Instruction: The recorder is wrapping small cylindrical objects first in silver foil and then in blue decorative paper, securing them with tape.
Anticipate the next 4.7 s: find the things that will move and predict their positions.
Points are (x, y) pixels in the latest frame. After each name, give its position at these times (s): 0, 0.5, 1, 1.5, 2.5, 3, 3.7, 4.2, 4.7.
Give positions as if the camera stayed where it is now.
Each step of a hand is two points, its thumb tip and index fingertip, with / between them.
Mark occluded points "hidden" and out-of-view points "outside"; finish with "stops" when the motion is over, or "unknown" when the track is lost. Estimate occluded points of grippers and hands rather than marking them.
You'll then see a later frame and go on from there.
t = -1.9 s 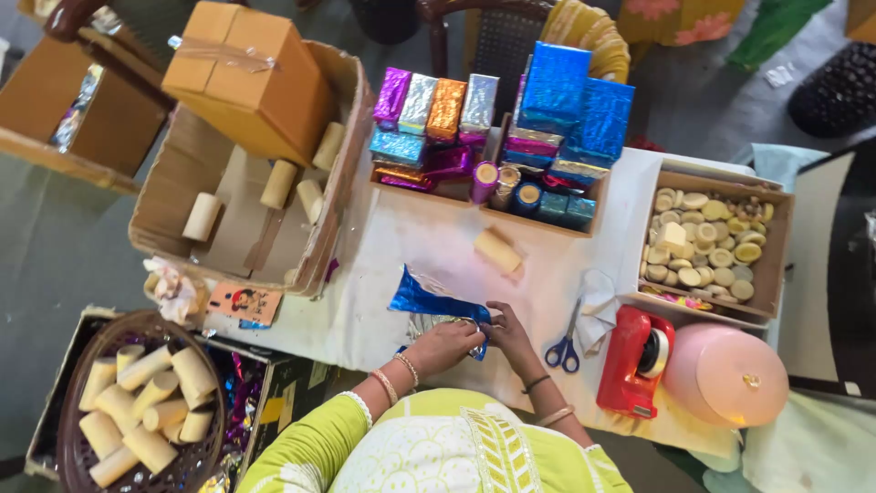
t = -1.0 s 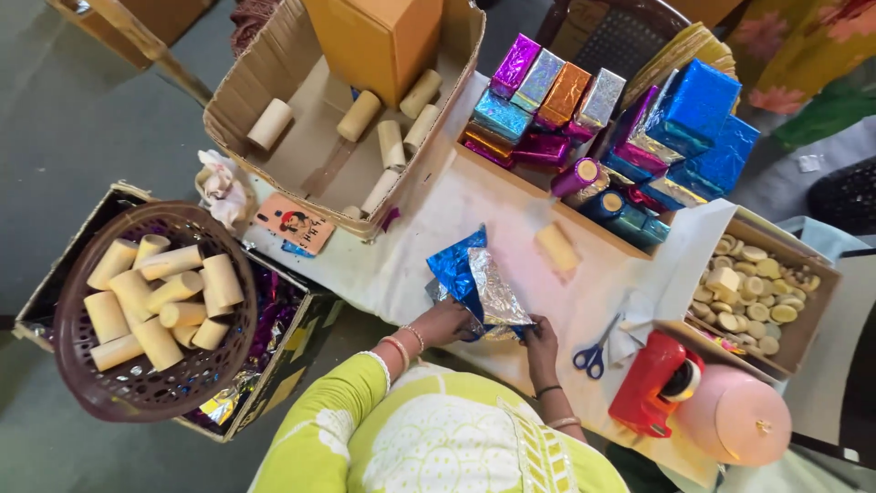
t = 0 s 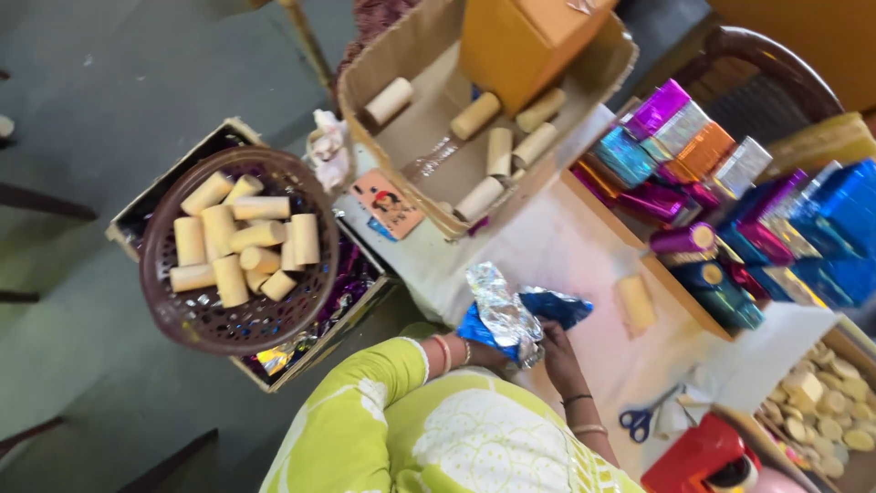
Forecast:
blue and silver foil sheet: (554, 308) (541, 300) (549, 318) (550, 318) (547, 320) (556, 330) (563, 358) (572, 344) (561, 339)
blue and silver foil sheet: (498, 316) (516, 333) (428, 281) (372, 281) (357, 269) hidden hidden hidden hidden
left hand: (530, 350)/(550, 328) (516, 332)/(543, 332) (417, 300)/(416, 301) (370, 295)/(377, 284) (381, 291)/(362, 273) (493, 330)/(514, 313) (540, 343)/(546, 338) (518, 349)/(523, 348) (525, 338)/(553, 325)
right hand: (536, 332)/(534, 328) (541, 334)/(537, 317) (546, 329)/(540, 319) (546, 329)/(540, 318) (541, 335)/(537, 326) (534, 363)/(554, 346) (577, 368)/(580, 366) (597, 354)/(597, 357) (596, 355)/(610, 356)

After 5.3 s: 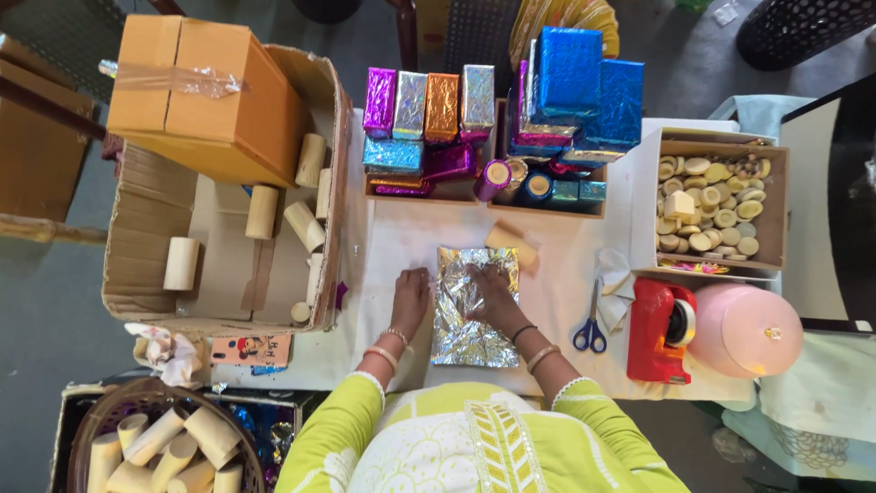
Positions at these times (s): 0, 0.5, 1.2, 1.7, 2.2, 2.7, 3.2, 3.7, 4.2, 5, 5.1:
blue and silver foil sheet: (475, 307) (477, 307) (477, 305) (474, 301) (474, 299) (479, 303) (478, 313) (480, 313) (477, 311) (470, 288) (471, 290)
left hand: (426, 288)/(426, 271) (437, 281)/(432, 281) (388, 259)/(392, 258) (329, 351)/(332, 337) (341, 380)/(335, 362) (442, 335)/(447, 317) (461, 337)/(466, 289) (458, 338)/(469, 290) (455, 335)/(466, 293) (455, 323)/(477, 279) (453, 322)/(478, 278)
right hand: (467, 320)/(467, 268) (468, 321)/(467, 267) (468, 317)/(467, 263) (468, 315)/(465, 258) (469, 313)/(465, 256) (469, 313)/(471, 273) (504, 325)/(515, 298) (530, 335)/(512, 322) (505, 333)/(501, 320) (514, 266)/(518, 231) (514, 265)/(520, 234)

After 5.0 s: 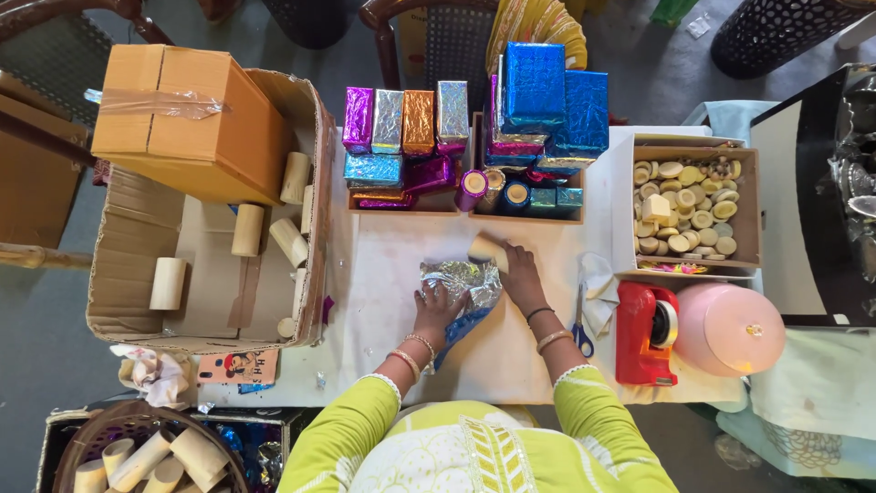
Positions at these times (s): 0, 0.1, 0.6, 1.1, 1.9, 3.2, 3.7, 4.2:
wooden cylinder: (491, 251) (494, 252) (456, 286) (469, 317) (466, 315) (465, 286) stops
left hand: (447, 334)/(466, 289) (444, 333)/(467, 288) (446, 332)/(454, 296) (449, 344)/(438, 289) (442, 273)/(413, 246) (447, 293)/(448, 275) (447, 291)/(449, 274) (446, 296)/(449, 284)
right hand: (502, 275)/(503, 240) (501, 274)/(506, 243) (461, 309)/(467, 275) (478, 337)/(480, 304) (478, 332)/(476, 303) (471, 296)/(475, 271) (475, 255)/(468, 227) (482, 258)/(492, 231)

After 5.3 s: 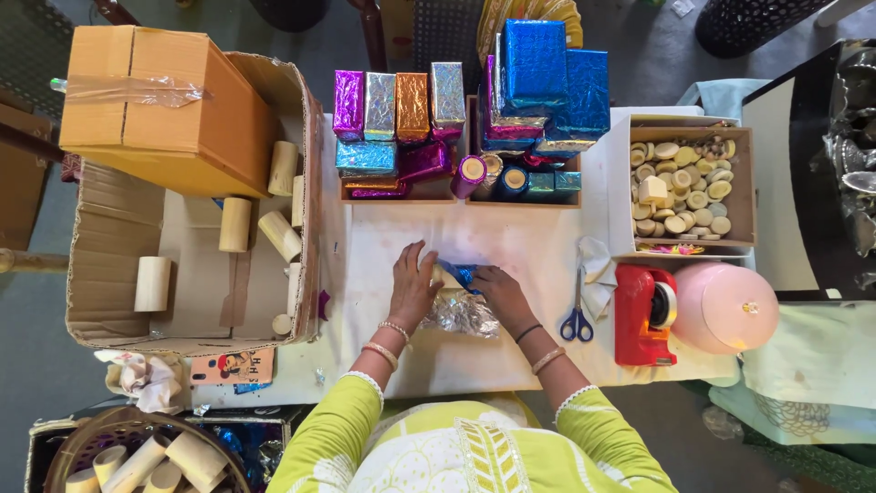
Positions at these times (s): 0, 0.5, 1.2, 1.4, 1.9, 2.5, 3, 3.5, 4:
left hand: (441, 283)/(435, 251) (412, 281)/(416, 278) (450, 288)/(449, 267) (452, 289)/(451, 266) (452, 291)/(451, 268) (451, 276)/(449, 253) stops
right hand: (481, 292)/(474, 287) (480, 289)/(473, 287) (482, 297)/(473, 291) (492, 304)/(482, 293) (507, 287)/(504, 280) (474, 282)/(465, 254) (472, 280)/(465, 255) (478, 287)/(467, 261) (481, 334)/(471, 303)

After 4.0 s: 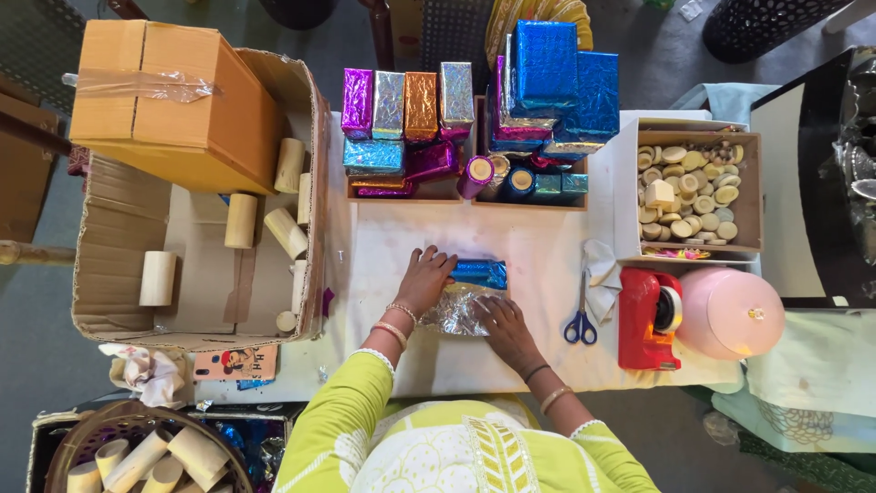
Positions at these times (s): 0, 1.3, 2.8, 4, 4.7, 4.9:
blue and silver foil sheet: (465, 293) (457, 277) (464, 301) (461, 305) stops
wooden cylinder: (468, 273) (458, 276) (463, 280) (461, 291) stops
left hand: (452, 280)/(455, 257) (441, 283)/(450, 263) (437, 296)/(453, 275) (444, 312)/(453, 307) (442, 308)/(455, 286) (437, 306)/(454, 286)
right hand: (484, 335)/(474, 304) (487, 269)/(478, 258) (484, 293)/(468, 268) (477, 309)/(472, 285) (479, 310)/(472, 293) (478, 309)/(472, 293)

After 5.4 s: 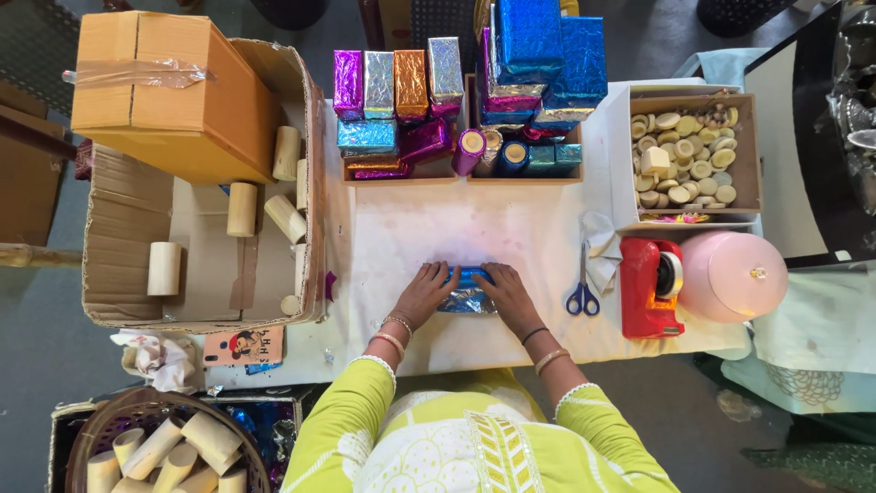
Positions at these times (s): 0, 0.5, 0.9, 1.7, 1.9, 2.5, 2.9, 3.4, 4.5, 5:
left hand: (439, 289)/(456, 265) (433, 290)/(459, 270) (441, 309)/(460, 276) (454, 287)/(461, 271) (456, 281)/(460, 266) (456, 277)/(460, 264) (444, 267)/(450, 253) (457, 285)/(465, 270) (462, 283)/(459, 275) (451, 272)/(452, 269)
right hand: (491, 294)/(477, 276) (494, 299)/(476, 281) (475, 322)/(478, 285) (482, 285)/(483, 275) (485, 278)/(485, 272) stops

